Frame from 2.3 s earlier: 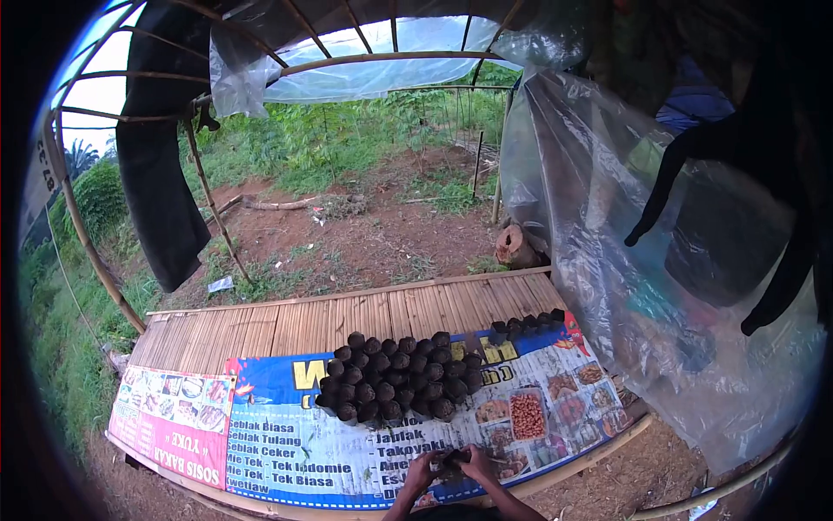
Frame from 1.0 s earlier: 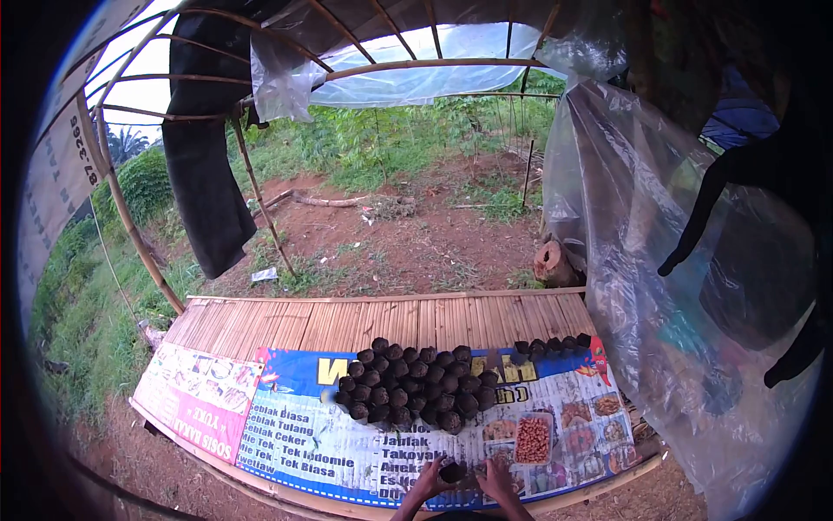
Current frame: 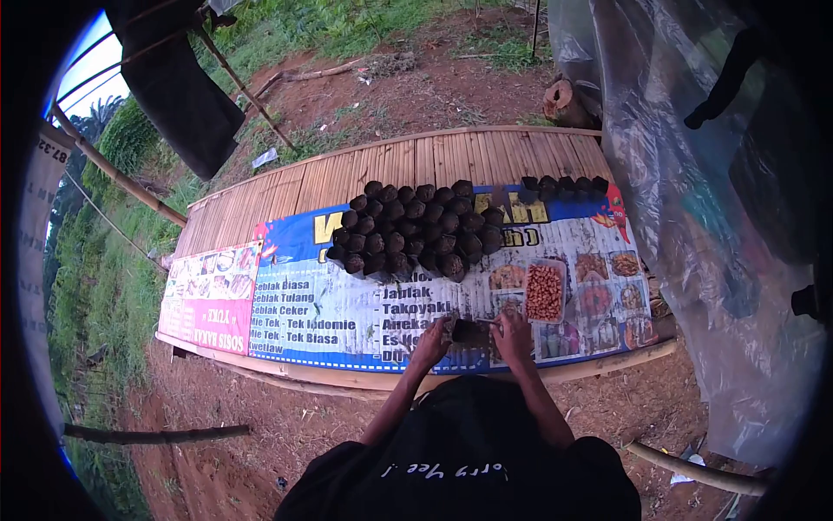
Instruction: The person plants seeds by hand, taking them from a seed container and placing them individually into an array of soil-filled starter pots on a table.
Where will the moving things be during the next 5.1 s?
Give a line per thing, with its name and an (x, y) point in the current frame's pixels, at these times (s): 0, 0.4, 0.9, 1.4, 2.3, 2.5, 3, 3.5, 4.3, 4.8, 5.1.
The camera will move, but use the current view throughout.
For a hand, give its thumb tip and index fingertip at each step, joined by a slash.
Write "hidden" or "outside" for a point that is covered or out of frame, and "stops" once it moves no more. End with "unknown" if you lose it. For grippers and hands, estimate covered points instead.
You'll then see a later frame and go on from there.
right hand: (493, 323)/(501, 318) (465, 334)/(478, 338) (475, 327)/(481, 331) (475, 332)/(481, 335) (476, 336)/(482, 338) (475, 333)/(481, 335) (476, 331)/(482, 335) (476, 327)/(483, 331) (470, 336)/(479, 345) (480, 325)/(486, 331) (481, 326)/(486, 332)

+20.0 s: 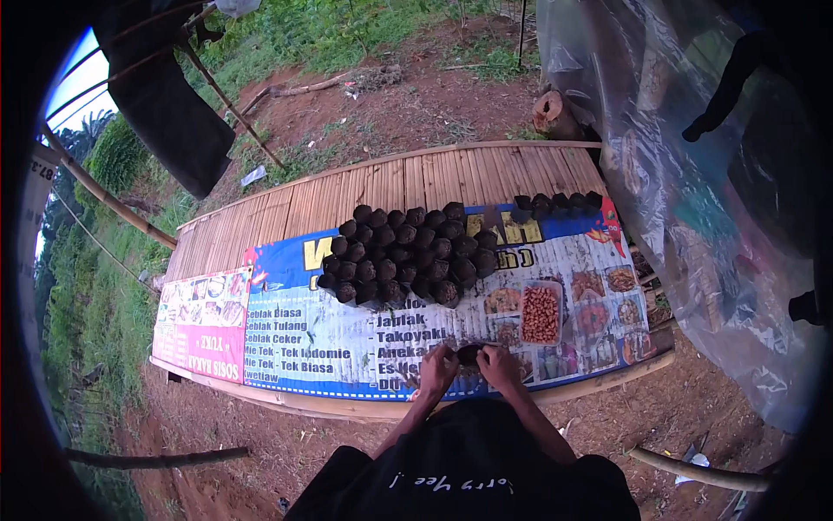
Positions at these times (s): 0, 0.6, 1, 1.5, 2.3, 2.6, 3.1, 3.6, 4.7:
right hand: (477, 351)/(485, 356) (475, 356)/(483, 360) (477, 354)/(484, 359) (479, 354)/(485, 357) (482, 356)/(490, 359) (481, 356)/(490, 359) (483, 356)/(490, 359) (484, 351)/(491, 354) (490, 362)/(478, 358)

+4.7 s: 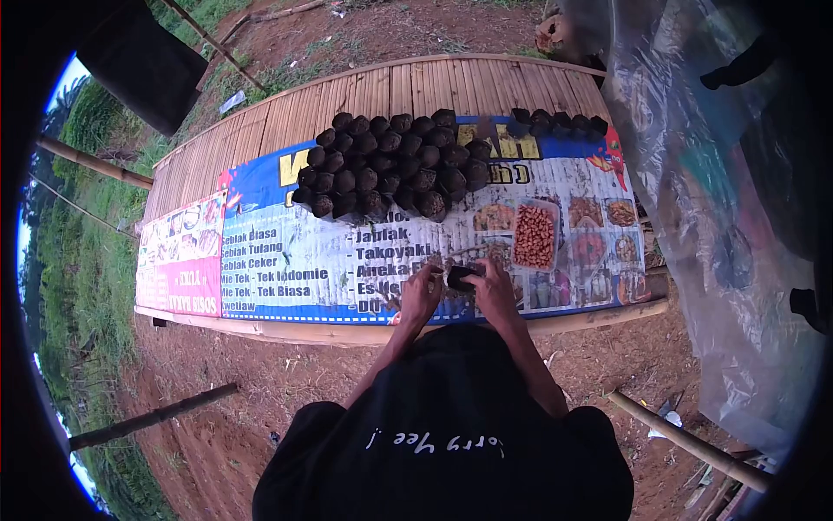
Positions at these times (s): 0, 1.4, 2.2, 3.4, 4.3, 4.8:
small black polybag starter pot: (461, 277) (460, 277) (458, 279) (462, 279) (443, 278) (443, 283)
right hand: (479, 284)/(466, 279) (476, 294)/(467, 287) (472, 292)/(464, 283) (468, 283)/(480, 286) (457, 279)/(462, 285) (453, 282)/(459, 287)

